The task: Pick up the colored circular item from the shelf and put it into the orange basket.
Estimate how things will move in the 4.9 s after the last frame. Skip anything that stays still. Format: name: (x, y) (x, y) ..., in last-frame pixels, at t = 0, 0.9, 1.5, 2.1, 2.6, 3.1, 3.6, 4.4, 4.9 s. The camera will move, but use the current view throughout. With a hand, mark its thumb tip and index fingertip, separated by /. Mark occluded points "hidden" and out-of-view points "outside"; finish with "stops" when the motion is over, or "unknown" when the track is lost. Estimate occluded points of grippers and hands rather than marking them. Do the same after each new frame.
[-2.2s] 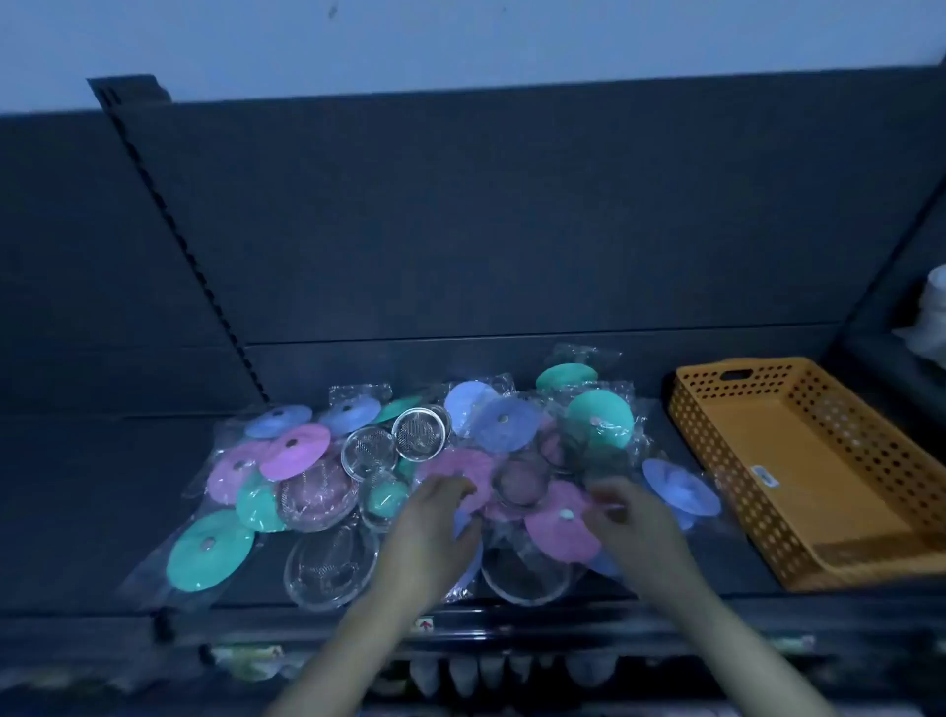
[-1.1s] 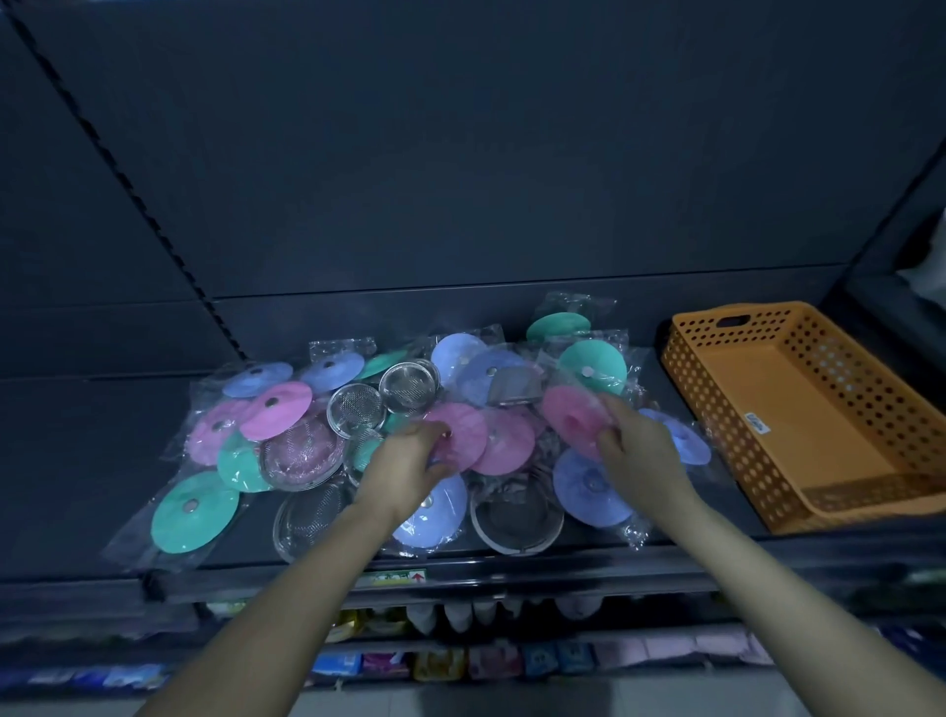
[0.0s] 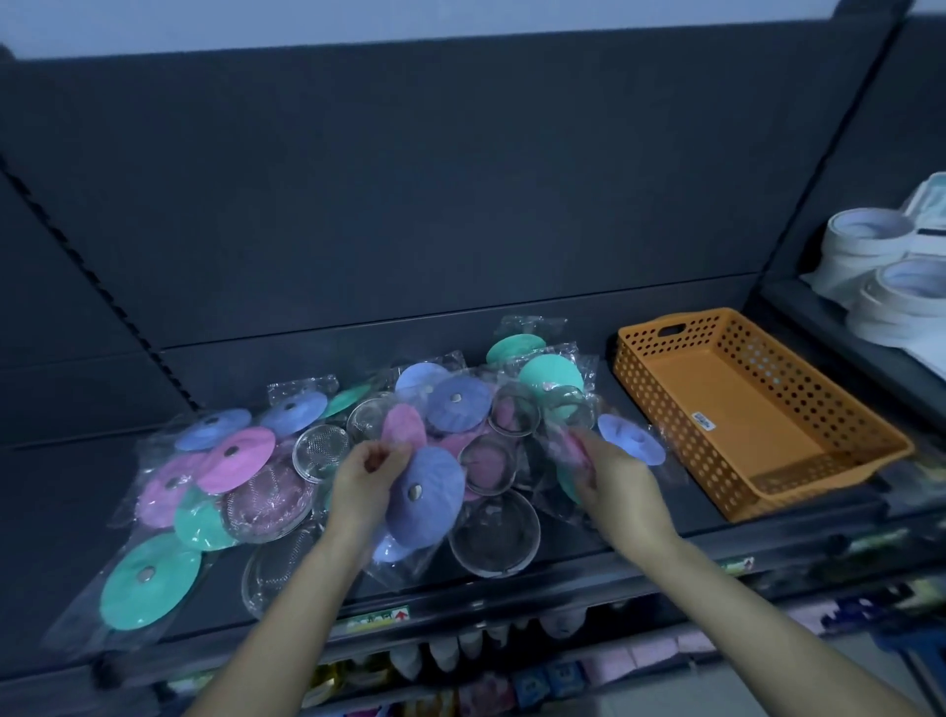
wrapped pink disc: (404, 430) (586, 352) (697, 317) (696, 331) (683, 339) (669, 354) (678, 362) stops
wrapped pink disc: (572, 449) (659, 358) (776, 308) (764, 309) (693, 325) (672, 345) (691, 362) stops
wrapped blue disc: (424, 497) (658, 393) (821, 304) (790, 311) (768, 289) hidden hidden hidden hidden
wrapped blue disc stack: (631, 439) (631, 439) (631, 439) (631, 439) (631, 439) (631, 439) (631, 439) (616, 441) (643, 420)
left hand: (406, 446)/(404, 456) (586, 366)/(574, 379) (689, 313)/(684, 337) (668, 329)/(677, 329) (680, 333)/(681, 340) (645, 343)/(647, 343) (612, 374)/(609, 363) (562, 440)/(559, 393) (556, 375)/(550, 348)
right hand: (587, 465)/(567, 451) (642, 371)/(628, 381) (762, 356)/(758, 309) (742, 342)/(751, 319) unknown

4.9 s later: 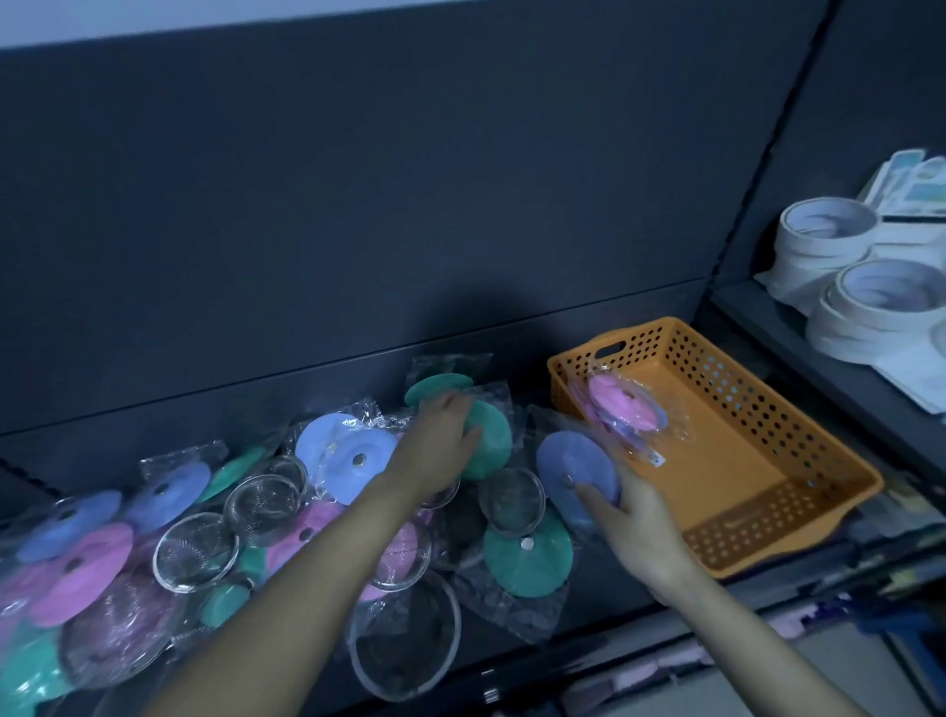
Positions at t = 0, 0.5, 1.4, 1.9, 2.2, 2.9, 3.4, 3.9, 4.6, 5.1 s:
wrapped blue disc stack: (576, 476) (581, 478) (599, 378) (670, 334) (710, 336) (653, 382) (679, 392) stops
wrapped green disc: (482, 439) (482, 440) (480, 364) (603, 347) (661, 345) (646, 375) stops
wrapped green disc: (438, 387) (438, 387) (438, 387) (438, 387) (438, 387) (438, 387) (438, 387) (452, 404) (363, 409) (396, 465)
wrapped green disc: (528, 551) (528, 551) (528, 551) (528, 551) (528, 551) (528, 551) (528, 551) (528, 551) (534, 529) (547, 501)
left hand: (476, 425)/(471, 389) (478, 454)/(465, 394) (498, 362)/(465, 349) (601, 346)/(609, 338) (657, 342)/(659, 342) (629, 385)/(633, 378) (539, 398)/(541, 367) (436, 409)/(431, 399) (320, 410)/(317, 418) (391, 457)/(343, 467)
right hand: (577, 478)/(575, 441) (582, 483)/(582, 438) (601, 384)/(615, 337) (669, 357)/(689, 293) (713, 353)/(714, 306) (658, 397)/(666, 355) (601, 409)/(597, 373) (534, 514)/(541, 484) (517, 536)/(547, 498) (531, 499)/(544, 474)

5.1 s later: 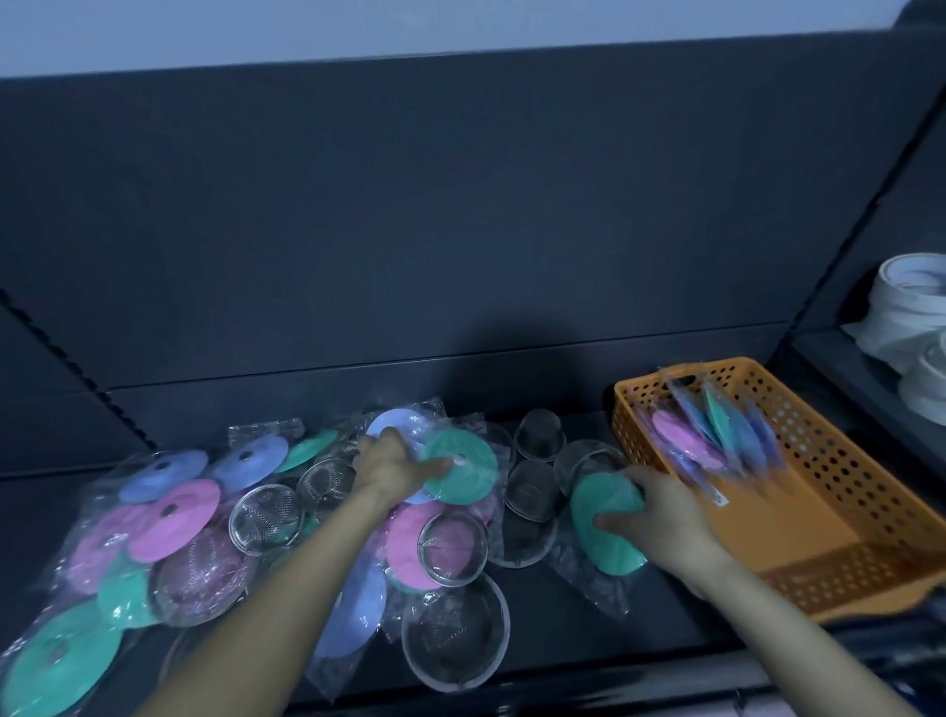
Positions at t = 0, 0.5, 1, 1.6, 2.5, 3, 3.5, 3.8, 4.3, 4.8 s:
wrapped green disc: (458, 466) (451, 439) (568, 381) (793, 376) (781, 426) (780, 430) stops
wrapped green disc: (609, 522) (601, 463) (679, 399) (840, 382) (787, 439) (796, 471) (806, 505) stops
wrapped blue disc: (399, 430) (413, 423) (521, 367) (755, 356) (752, 427) (754, 461) (756, 498) stops
wrapped pink disc: (426, 545) (426, 545) (426, 545) (426, 545) (426, 545) (426, 545) (426, 545) (442, 537) (401, 511) (407, 503)
left hand: (456, 457)/(408, 460) (439, 433)/(414, 438) (547, 379)/(527, 362) (789, 371)/(749, 364) (744, 429)/(722, 419) (698, 422)/(682, 396) (472, 508)/(462, 472) (458, 589)/(435, 513) (392, 489)/(406, 494) (397, 519)/(409, 503)
right hand: (593, 518)/(607, 495) (600, 459)/(621, 465) (678, 409)/(669, 383) (847, 401)/(844, 360) (799, 442)/(795, 453) (758, 427)/(763, 390) (534, 542)/(527, 507) (509, 582)/(498, 552) (508, 530)/(485, 505) (467, 489)/(458, 480)

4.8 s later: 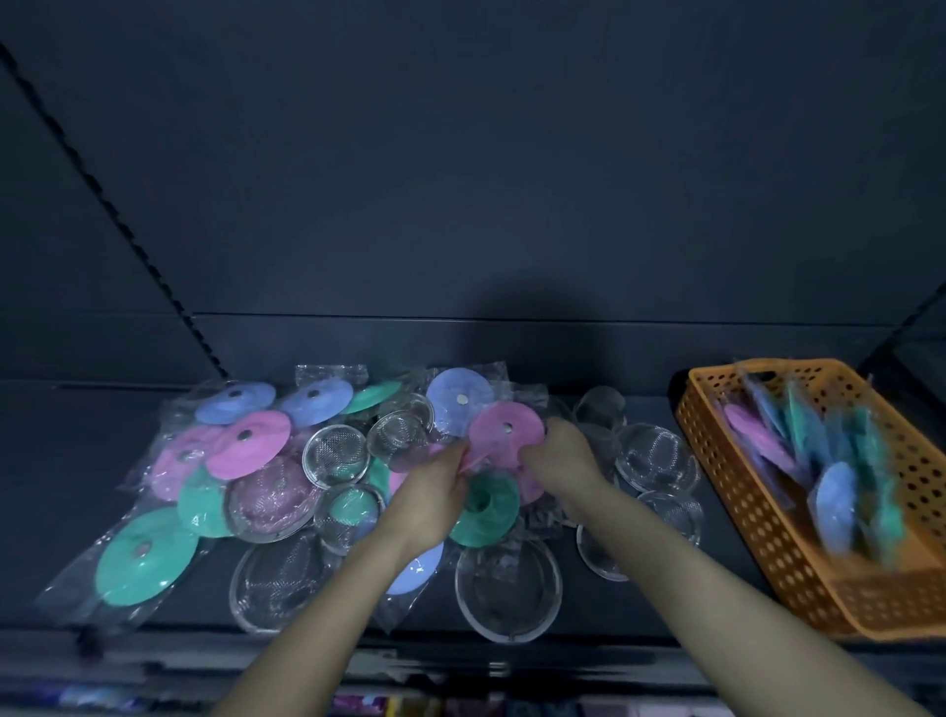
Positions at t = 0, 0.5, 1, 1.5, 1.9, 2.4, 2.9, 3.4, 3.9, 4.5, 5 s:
orange perforated basket: (831, 495) (831, 495) (831, 495) (831, 495) (831, 495) (831, 495) (831, 495) (831, 495) (831, 495) (831, 495) (778, 494)
wrapped pink disc: (470, 460) (468, 461) (479, 460) (476, 431) (492, 391) (580, 362) (752, 346) (860, 417) (784, 459) (735, 454) (735, 454)
wrapped pink disc pair: (506, 435) (504, 435) (506, 418) (552, 384) (592, 379) (664, 364) (847, 366) outside (860, 507) (849, 551) (779, 552)
wrapped green disc: (483, 507) (483, 507) (490, 489) (503, 451) (514, 418) (606, 412) (785, 399) (891, 481) (807, 511) (750, 487) (750, 487)
left hand: (460, 473)/(472, 460) (460, 474)/(471, 438) (526, 506)/(480, 444) (475, 468)/(470, 413) (507, 420)/(502, 367) (612, 381)/(601, 378) (804, 371)/(772, 361) (908, 455)/(906, 432) (826, 493)/(830, 449) (818, 501)/(784, 416) (785, 488)/(782, 459)
right hand: (530, 455)/(521, 445) (527, 440)/(531, 444) (522, 425)/(524, 423) (568, 397)/(566, 405) (612, 402)/(616, 379) (679, 391)/(692, 369) (844, 396)/(863, 375) outside (873, 524)/(880, 539) (895, 511)/(866, 486) (869, 525)/(895, 483)

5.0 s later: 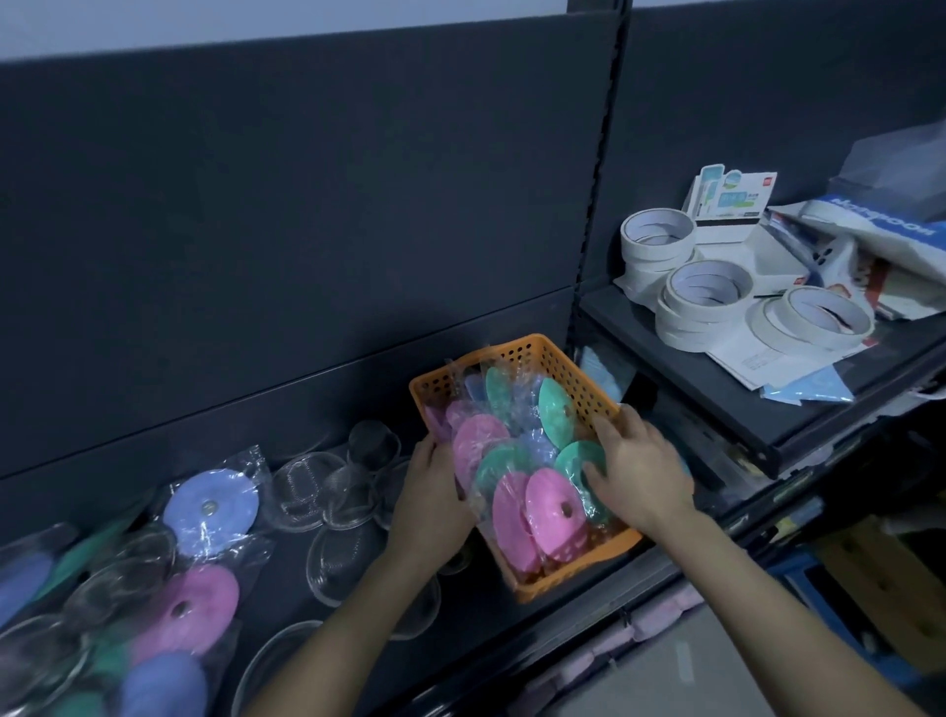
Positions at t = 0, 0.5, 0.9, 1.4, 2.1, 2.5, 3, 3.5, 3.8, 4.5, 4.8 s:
wrapped blue disc: (211, 510) (211, 510) (211, 510) (211, 510) (211, 510) (211, 510) (189, 514) (145, 527) (134, 482) outside (81, 522)
wrapped blue disc: (163, 687) (163, 687) (163, 687) (183, 697) (27, 664) (6, 665) outside outside outside outside outside
wrapped pink disc: (186, 611) (186, 611) (186, 611) (186, 611) (186, 611) (183, 599) (233, 536) (208, 532) (189, 509) (17, 599) (150, 573)
left hand: (502, 470)/(497, 443) (386, 517)/(374, 483) (182, 680)/(175, 645) outside/(166, 628) outside/(24, 609) outside outside outside outside outside (100, 560)/(126, 510)
right hand: (586, 462)/(595, 418) (491, 471)/(488, 430) (283, 644)/(270, 612) (263, 692)/(257, 657) (213, 627)/(217, 602) (178, 599)/(176, 595) (195, 559)/(234, 474) (184, 539)/(203, 506) (176, 498)/(213, 469) (85, 537)/(120, 510) (220, 498)/(243, 482)

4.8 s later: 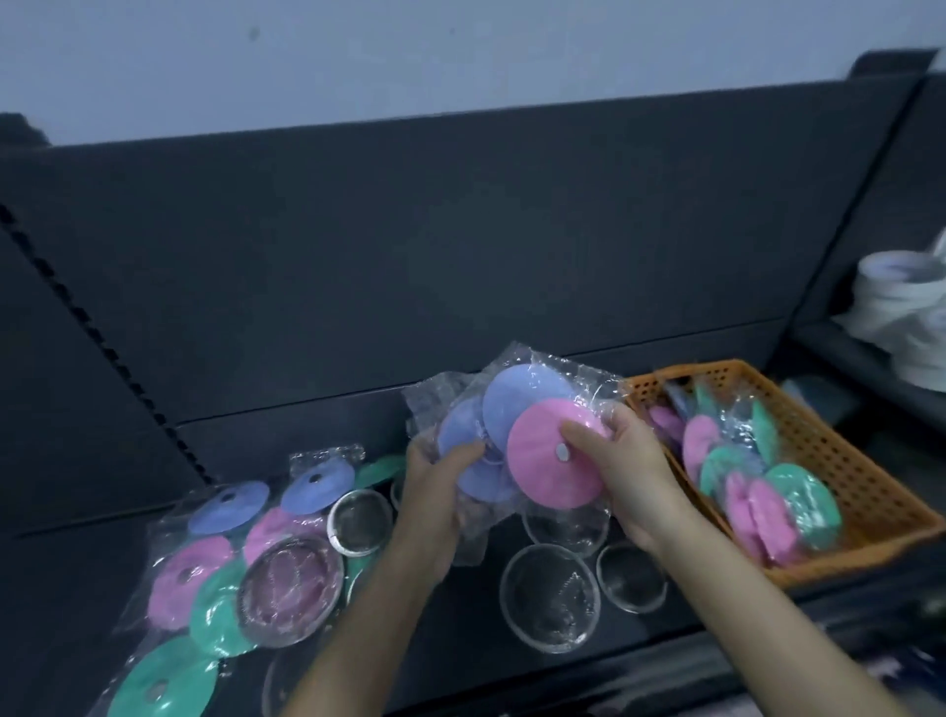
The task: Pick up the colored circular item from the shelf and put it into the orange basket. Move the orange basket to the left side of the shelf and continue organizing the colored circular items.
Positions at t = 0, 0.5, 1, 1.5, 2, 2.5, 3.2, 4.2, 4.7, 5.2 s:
orange perforated basket: (772, 470) (772, 470) (772, 470) (772, 470) (728, 480) (705, 483) (705, 450) (310, 525) (66, 617) outside
wrapped blue disc: (526, 405) (766, 376) (869, 411) (857, 428) (843, 446) stops
wrapped blue disc: (480, 448) (752, 406) (878, 424) (882, 465) (844, 470) stops
wrapped pink disc: (559, 452) (779, 434) (875, 464) (863, 481) (850, 498) stops
left hand: (490, 446)/(469, 424) (715, 421)/(686, 409) (804, 442)/(767, 436) (759, 450)/(732, 412) (688, 452)/(662, 412) (647, 456)/(616, 433) (634, 424)/(649, 452) (166, 522)/(147, 563) outside outside
right hand: (560, 423)/(570, 416) (764, 413)/(765, 395) (855, 447)/(839, 422) (790, 462)/(792, 471) (807, 446)/(811, 447) (791, 455)/(789, 456) (809, 419)/(782, 415) (405, 487)/(396, 489) (179, 555)/(166, 548) (24, 624)/outside

